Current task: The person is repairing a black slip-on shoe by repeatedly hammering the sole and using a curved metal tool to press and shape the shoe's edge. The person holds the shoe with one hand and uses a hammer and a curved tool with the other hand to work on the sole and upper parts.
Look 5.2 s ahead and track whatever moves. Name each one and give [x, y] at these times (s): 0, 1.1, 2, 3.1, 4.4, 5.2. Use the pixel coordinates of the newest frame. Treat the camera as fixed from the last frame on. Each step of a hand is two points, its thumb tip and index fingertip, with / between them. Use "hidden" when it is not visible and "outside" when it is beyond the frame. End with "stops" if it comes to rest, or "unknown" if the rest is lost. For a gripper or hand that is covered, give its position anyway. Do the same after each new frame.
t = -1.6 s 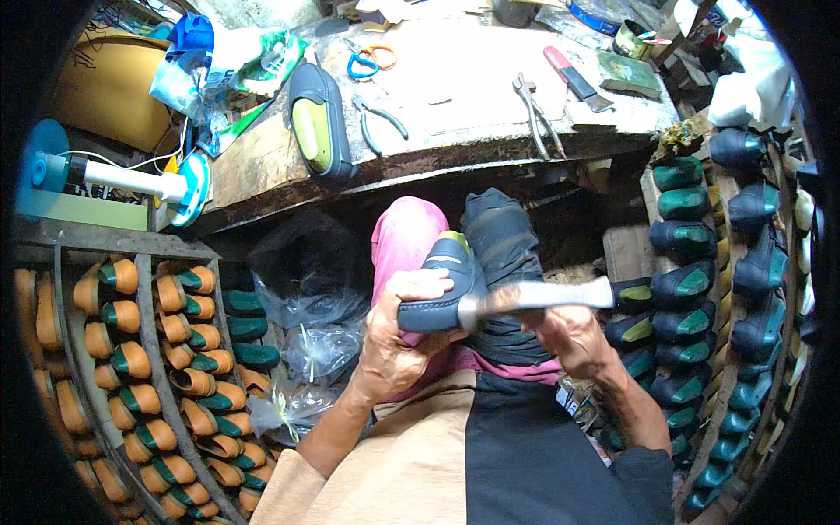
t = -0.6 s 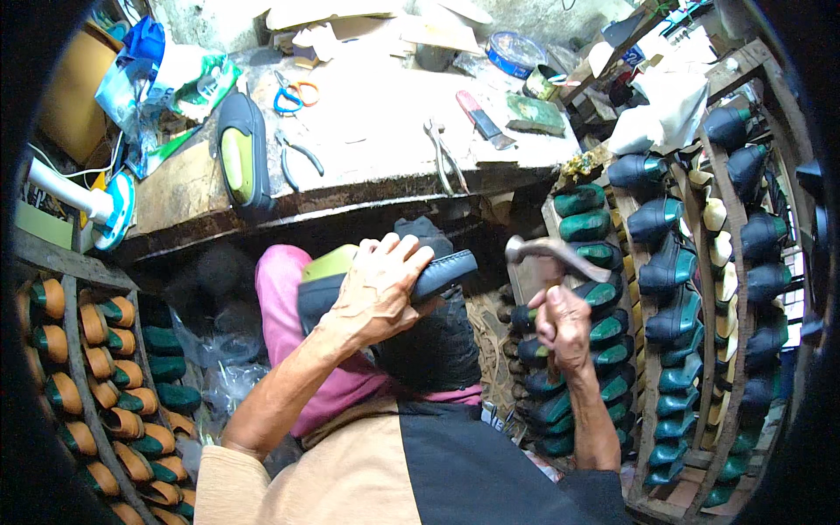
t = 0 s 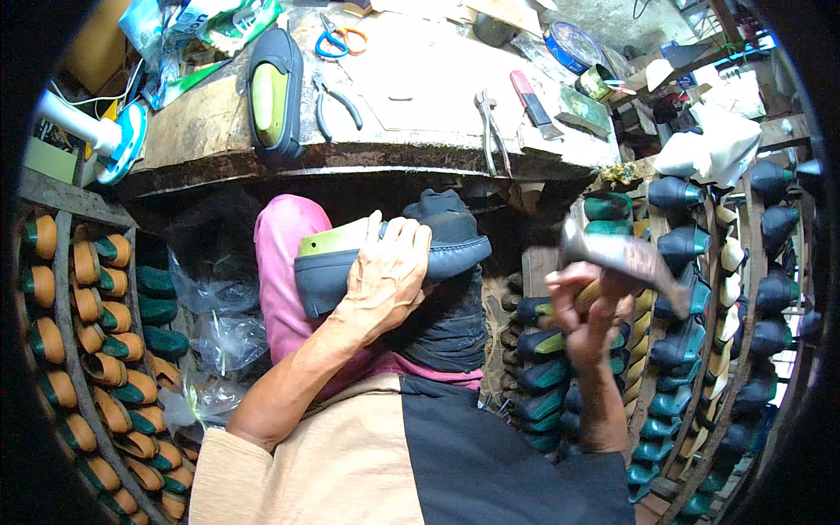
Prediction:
black slip-on shoe on a green last: [387, 265] [409, 297] [403, 300] [415, 304] [410, 300] [407, 298]
cobbler's hammer with wooden handle: [610, 278] [539, 318] [497, 322] [492, 277] [484, 275] [467, 255]
left hand: [424, 285]/[424, 232] [426, 320]/[421, 252] [433, 318]/[414, 260] [457, 278]/[449, 230] [448, 270]/[438, 220] [438, 258]/[431, 223]
right hand: [575, 278]/[545, 265] [546, 310]/[519, 329] [490, 328]/[499, 333] [451, 280]/[480, 266] [439, 271]/[450, 261] [439, 271]/[442, 240]

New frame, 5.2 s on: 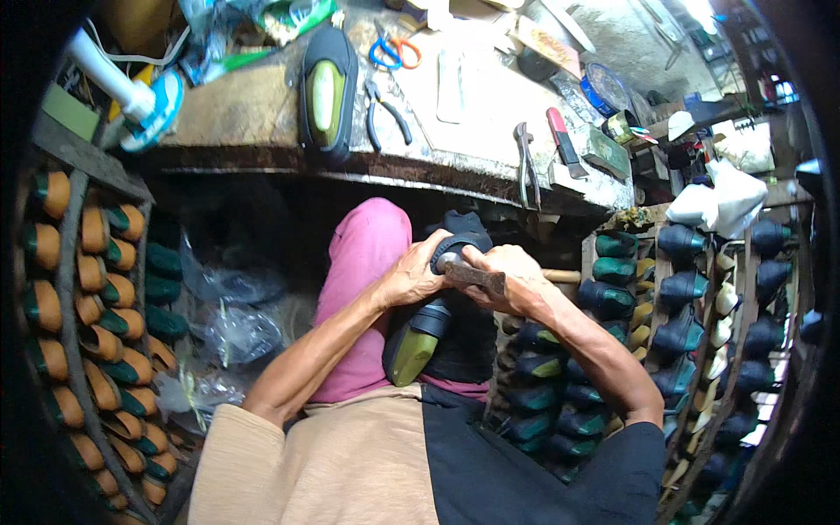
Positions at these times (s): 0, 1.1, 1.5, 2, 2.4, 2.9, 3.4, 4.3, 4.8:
black slip-on shoe on a green last: [430, 312] [419, 306] [429, 307] [432, 311] [436, 312] [432, 311] [419, 313] [408, 306] [413, 306]
cobbler's hammer with wooden handle: [492, 278] [512, 275] [498, 327] [530, 241] [545, 190] [522, 220] [528, 286] [574, 307] [500, 350]
left hand: [465, 278]/[461, 243] [432, 230]/[444, 237] [444, 212]/[474, 245] [442, 210]/[466, 245] [467, 242]/[464, 243] [462, 259]/[456, 252] [451, 229]/[453, 245] [426, 213]/[454, 232] [417, 251]/[425, 236]
right hand: [464, 290]/[470, 262] [496, 244]/[493, 276] [464, 318]/[473, 295] [496, 235]/[510, 226] [499, 196]/[510, 182] [492, 227]/[497, 235] [507, 264]/[502, 258] [521, 283]/[525, 265] [483, 318]/[486, 326]

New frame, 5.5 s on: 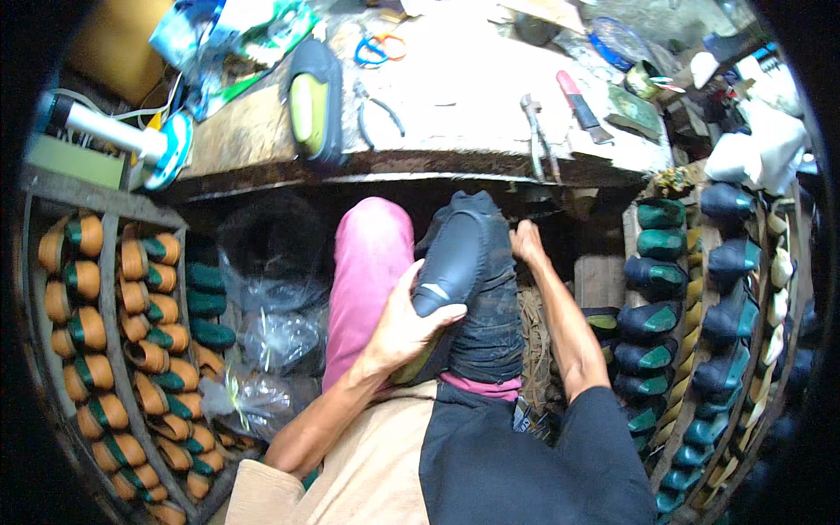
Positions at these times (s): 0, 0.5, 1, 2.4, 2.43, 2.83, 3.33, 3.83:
black slip-on shoe on a green last: [441, 291] [434, 291] [439, 297] [457, 309] stops
metal lasting pincers: [538, 135] [538, 135] [533, 204] [490, 304] [485, 298] [490, 291] [490, 294] [491, 308]
left hand: [466, 315]/[426, 261] [459, 291]/[420, 232] [456, 306]/[425, 235] [463, 286]/[454, 256] [462, 283]/[455, 256] [465, 273]/[459, 255] [466, 271]/[455, 256] [477, 268]/[463, 258]
right hand: [511, 230]/[520, 225] [547, 151]/[566, 149] [529, 205]/[530, 216] [507, 314]/[535, 320] [503, 314]/[531, 325] [527, 307]/[548, 301] [515, 312]/[546, 316] [500, 321]/[528, 341]

